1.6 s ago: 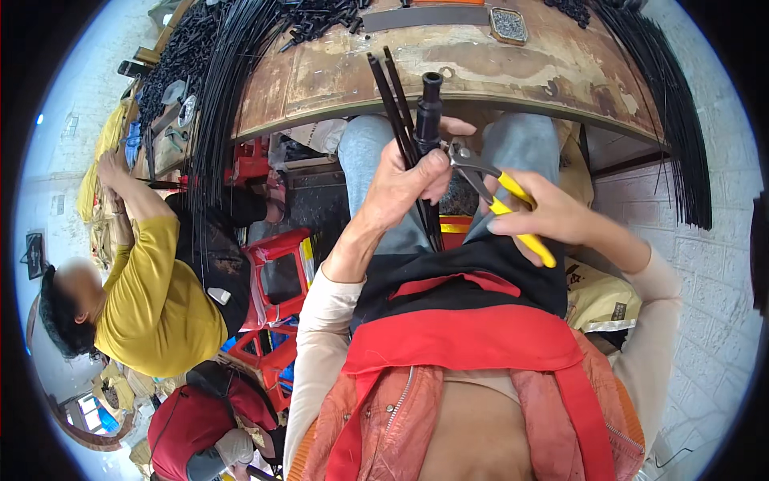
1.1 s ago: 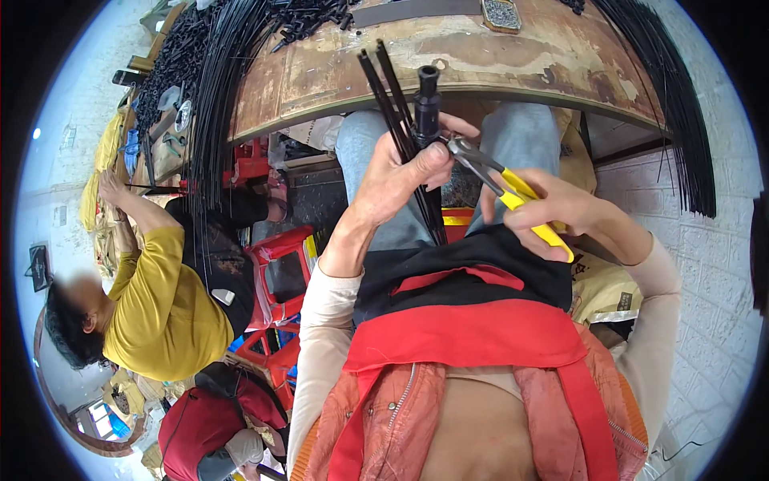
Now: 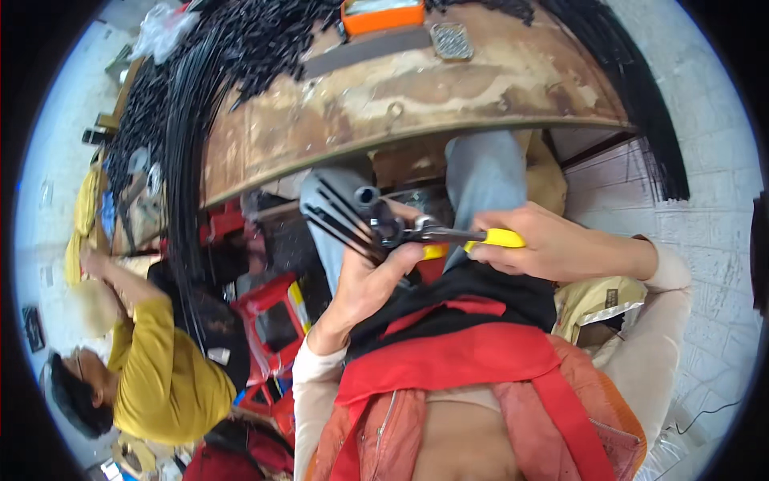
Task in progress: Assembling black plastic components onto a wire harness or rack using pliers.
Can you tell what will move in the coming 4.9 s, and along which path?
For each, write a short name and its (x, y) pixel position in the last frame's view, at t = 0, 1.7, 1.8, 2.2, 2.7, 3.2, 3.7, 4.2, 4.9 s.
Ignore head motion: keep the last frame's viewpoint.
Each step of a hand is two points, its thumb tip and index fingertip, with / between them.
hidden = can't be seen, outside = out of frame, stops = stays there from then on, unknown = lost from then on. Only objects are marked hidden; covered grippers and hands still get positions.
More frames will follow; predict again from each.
yellow-handled pliers: (469, 237) (485, 171) (489, 174) (504, 188) (489, 202) (459, 238) (452, 242) (454, 209) (439, 124)
black umbrella rib assembly: (382, 236) (368, 231) (371, 231) (397, 229) (395, 227) (379, 224) (375, 232) (384, 210) (334, 191)
left hand: (416, 234)/(412, 206) (341, 215)/(399, 174) (345, 213)/(402, 173) (379, 212)/(436, 172) (383, 218)/(424, 163) (350, 197)/(417, 190) (351, 208)/(407, 205) (366, 191)/(411, 189) (293, 150)/(343, 144)
right hand: (478, 246)/(486, 242) (430, 200)/(433, 186) (430, 203)/(434, 187) (440, 211)/(443, 187) (434, 216)/(436, 183) (473, 241)/(467, 232) (461, 248)/(488, 260) (467, 216)/(475, 210) (452, 138)/(456, 115)

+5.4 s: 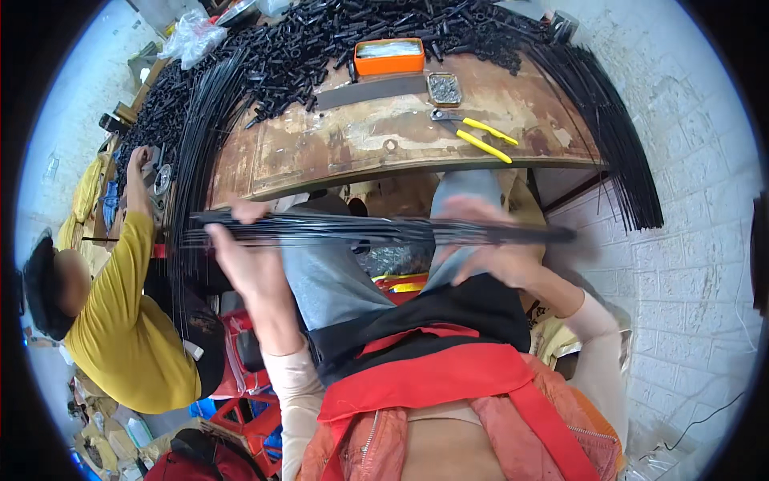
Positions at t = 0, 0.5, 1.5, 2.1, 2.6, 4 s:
black umbrella rib assembly: (379, 230) (425, 255) (415, 236) (415, 209) (439, 227) (469, 251)
small black plastic cap: hidden hidden hidden hidden (470, 164) (509, 204)
left hand: (202, 229)/(229, 201) (399, 244)/(416, 258) (420, 223)/(416, 215) (414, 195)/(413, 186) (458, 203)/(467, 177) (479, 216)/(486, 207)
right hand: (460, 263)/(446, 234) (450, 247)/(456, 231) (439, 215)/(442, 198) (500, 75)/(505, 69) (486, 169)/(476, 156) (509, 229)/(518, 205)

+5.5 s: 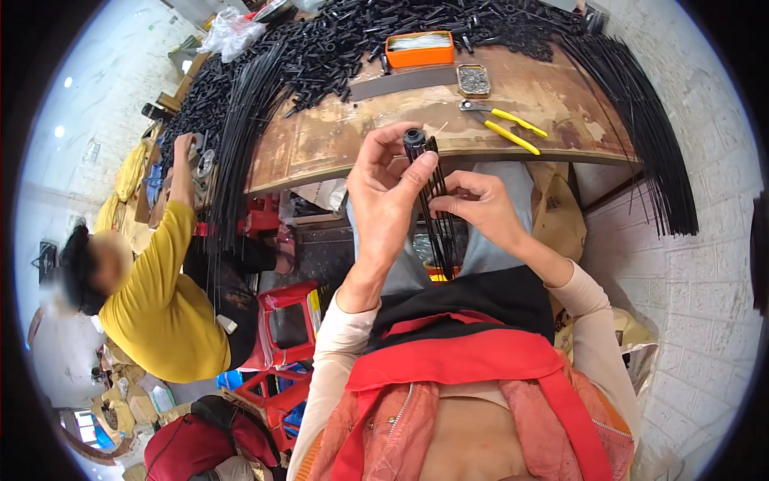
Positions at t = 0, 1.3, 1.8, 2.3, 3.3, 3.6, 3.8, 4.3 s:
yellow-handled pliers: (500, 124) (500, 116) (450, 181) (434, 212) (440, 206) (450, 230) (440, 210) (447, 227)
black umbrella rib assembly: (435, 210) (383, 191) (386, 208) (376, 252) (377, 238) (379, 240) (379, 238) (386, 246)
small black plastic cap: (415, 139) (363, 147) (358, 168) (364, 212) (370, 198) (373, 202) (371, 198) (377, 208)
left hand: (433, 160)/(415, 130) (374, 152)/(376, 137) (388, 163)/(384, 156) (388, 221)/(399, 184) (393, 213)/(412, 186) (389, 218)/(415, 189) (389, 209)/(412, 182) (396, 219)/(414, 202)
right hand: (436, 206)/(435, 201) (502, 129)/(509, 110) (454, 194)/(441, 176) (454, 200)/(420, 169) (479, 234)/(463, 193) (472, 264)/(464, 230) (476, 223)/(458, 187) (456, 246)/(456, 230)

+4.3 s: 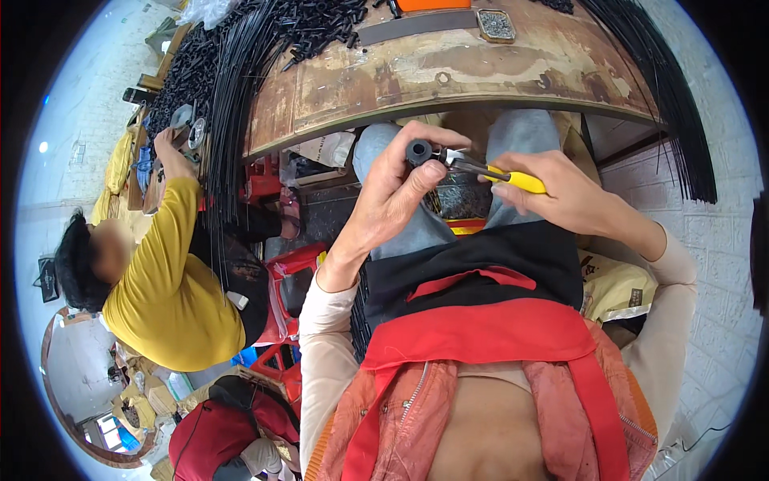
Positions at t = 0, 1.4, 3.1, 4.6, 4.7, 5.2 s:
yellow-handled pliers: (493, 174) (487, 16) (587, 109) (502, 161) (504, 164) (531, 175)
black umbrella rib assembly: (430, 196) (435, 131) (486, 170) (423, 193) (423, 196) (444, 201)
small black plastic cap: (418, 152) (421, 103) (488, 119) (430, 124) (428, 126) (457, 138)
left hand: (447, 163)/(458, 144) (440, 99)/(447, 100) (487, 113)/(513, 105) (423, 124)/(454, 141) (421, 127)/(452, 143) (455, 136)/(478, 153)
right hand: (503, 195)/(497, 178) (513, 26)/(502, 20) (519, 135)/(524, 115) (512, 173)/(519, 185) (509, 179)/(526, 199) (534, 192)/(527, 190)

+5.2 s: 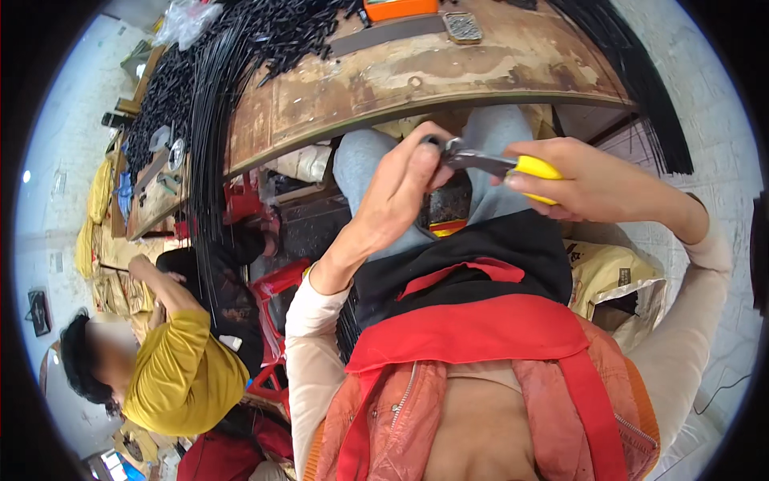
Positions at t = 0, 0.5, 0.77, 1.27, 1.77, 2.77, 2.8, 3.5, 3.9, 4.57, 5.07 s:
yellow-handled pliers: (505, 168) (545, 62) (557, 52) (556, 58) (554, 64) stops
black umbrella rib assembly: (425, 202) (345, 286) (321, 311) (342, 300) hidden hidden hidden hidden hidden hidden hidden
steel mug: outside outside outside outside outside outside outside (475, 175) (478, 187) (517, 181) (564, 280)
round steel mug lid: hidden outside outside outside outside outside outside (483, 150) (494, 146) (410, 158) (416, 166)
right hand: (509, 186)/(502, 186) (530, 69)/(539, 63) (564, 58)/(569, 54) (565, 60)/(568, 61) outside outside outside (510, 164)/(507, 189) (514, 178)/(512, 198) (579, 186)/(593, 187) (676, 300)/(672, 236)

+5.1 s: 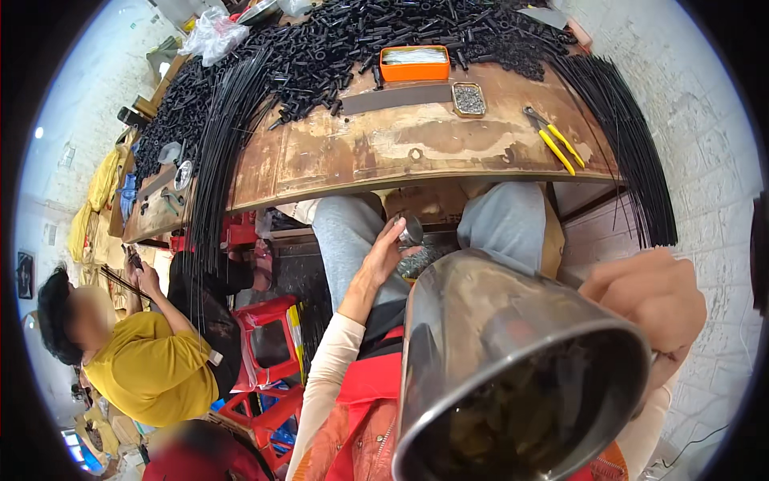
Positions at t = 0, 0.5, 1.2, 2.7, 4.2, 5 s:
steel mug: (511, 373) (513, 376) (494, 251) (520, 330) (548, 334) (505, 271)
round steel mug lid: (408, 230) (407, 230) (431, 229) (433, 250) (438, 250) (417, 235)
left hand: (401, 220)/(411, 213) (400, 221)/(410, 214) (431, 244)/(436, 217) (448, 263)/(436, 238) (447, 267)/(433, 240) (432, 245)/(421, 222)
right hand: (597, 402)/(618, 340) (582, 404)/(622, 366) (544, 268)/(551, 270) (578, 341)/(594, 317) (597, 343)/(630, 332) (556, 274)/(565, 276)

